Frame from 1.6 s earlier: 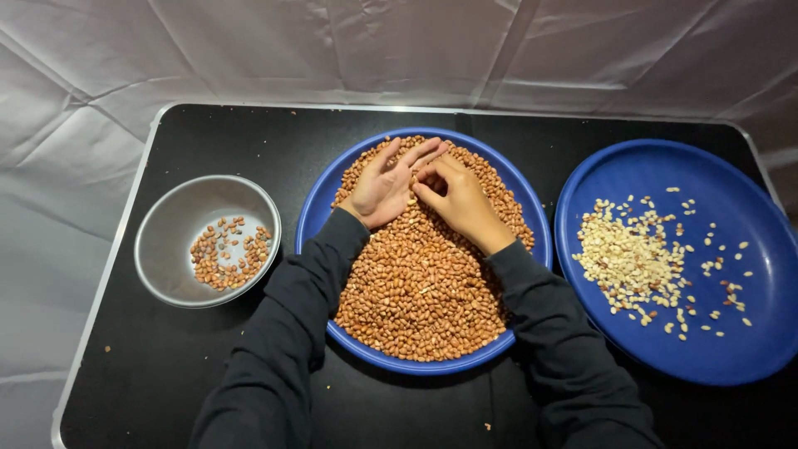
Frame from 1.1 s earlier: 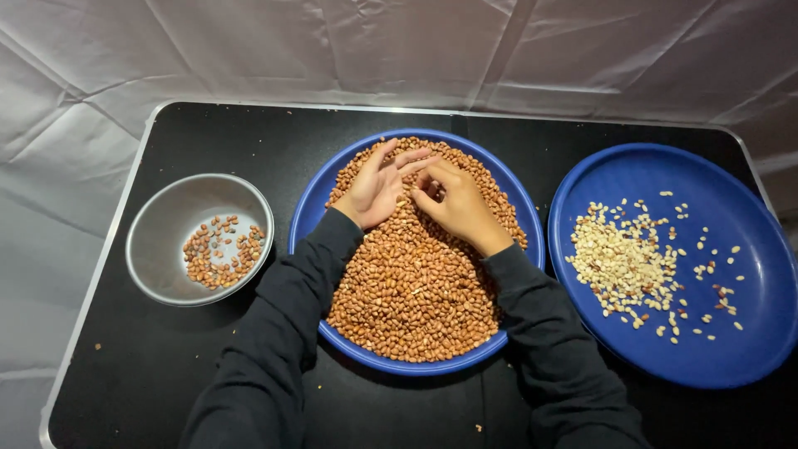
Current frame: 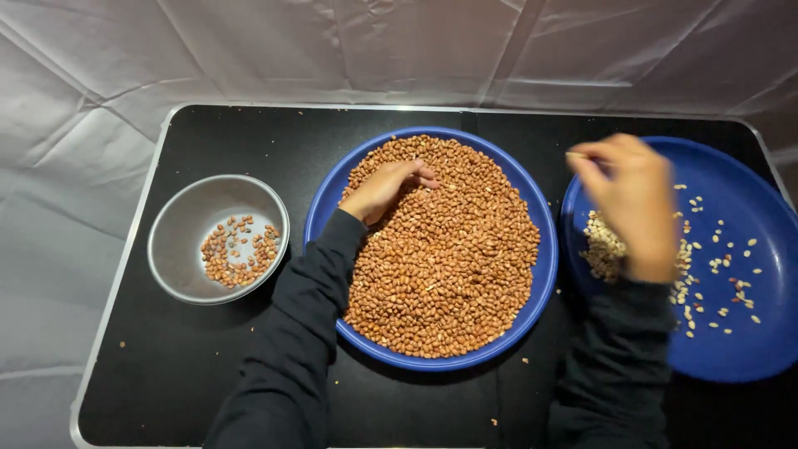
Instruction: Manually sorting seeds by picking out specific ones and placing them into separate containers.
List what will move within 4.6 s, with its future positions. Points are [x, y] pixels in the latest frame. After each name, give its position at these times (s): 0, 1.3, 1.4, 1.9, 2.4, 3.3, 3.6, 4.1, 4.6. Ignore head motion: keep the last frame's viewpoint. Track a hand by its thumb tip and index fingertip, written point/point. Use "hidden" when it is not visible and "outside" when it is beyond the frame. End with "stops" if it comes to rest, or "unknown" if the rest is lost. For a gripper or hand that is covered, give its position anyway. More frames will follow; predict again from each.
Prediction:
pale peeled peanut: hidden [419, 195] [420, 194] [421, 180] [457, 189] hidden hidden hidden hidden
pale peeled peanut: hidden hidden [448, 191] [535, 178] hidden hidden hidden hidden hidden
left hand: [420, 161]/[435, 177] [417, 201]/[423, 184] [418, 200]/[423, 189] [416, 178]/[419, 178] [455, 188]/[454, 162] [443, 212]/[441, 195] [440, 209]/[442, 196] [436, 199]/[439, 192] [445, 201]/[446, 192]
right hand: [573, 158]/[572, 156] [453, 198]/[446, 190] [453, 197]/[447, 191] [541, 191]/[533, 181] [567, 188]/[561, 170] [637, 206]/[637, 206] [572, 171]/[570, 158] [497, 198]/[488, 185] [501, 189]/[500, 183]

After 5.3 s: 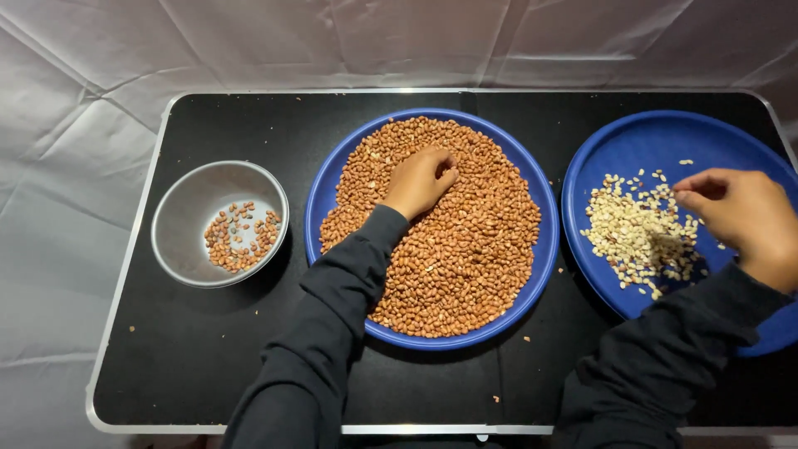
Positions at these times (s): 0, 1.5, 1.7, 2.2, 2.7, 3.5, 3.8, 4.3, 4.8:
left hand: [456, 171]/[452, 171] [388, 162]/[376, 182] [369, 165]/[373, 176] [371, 193]/[368, 195] [366, 186]/[361, 196] [387, 162]/[388, 160] [391, 161]/[388, 170] [394, 166]/[404, 168] [408, 174]/[416, 169]
right hand: [682, 196]/[680, 196] [645, 183]/[653, 180] [649, 176]/[662, 168] [607, 176]/[618, 161] [603, 177]/[616, 162] [608, 174]/[619, 160] [604, 176]/[618, 161] [475, 174]/[467, 159] [437, 187]/[435, 179]

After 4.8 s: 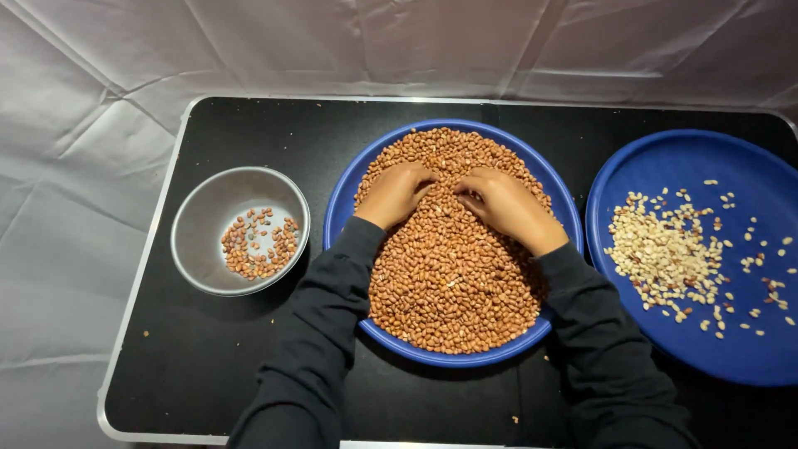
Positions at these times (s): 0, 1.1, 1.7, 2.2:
left hand: [429, 187]/[437, 183] [460, 188]/[467, 179] [402, 176]/[398, 169] [404, 174]/[400, 172]
right hand: [459, 202]/[457, 193] [470, 185]/[452, 172] [495, 164]/[488, 146] [487, 170]/[477, 156]

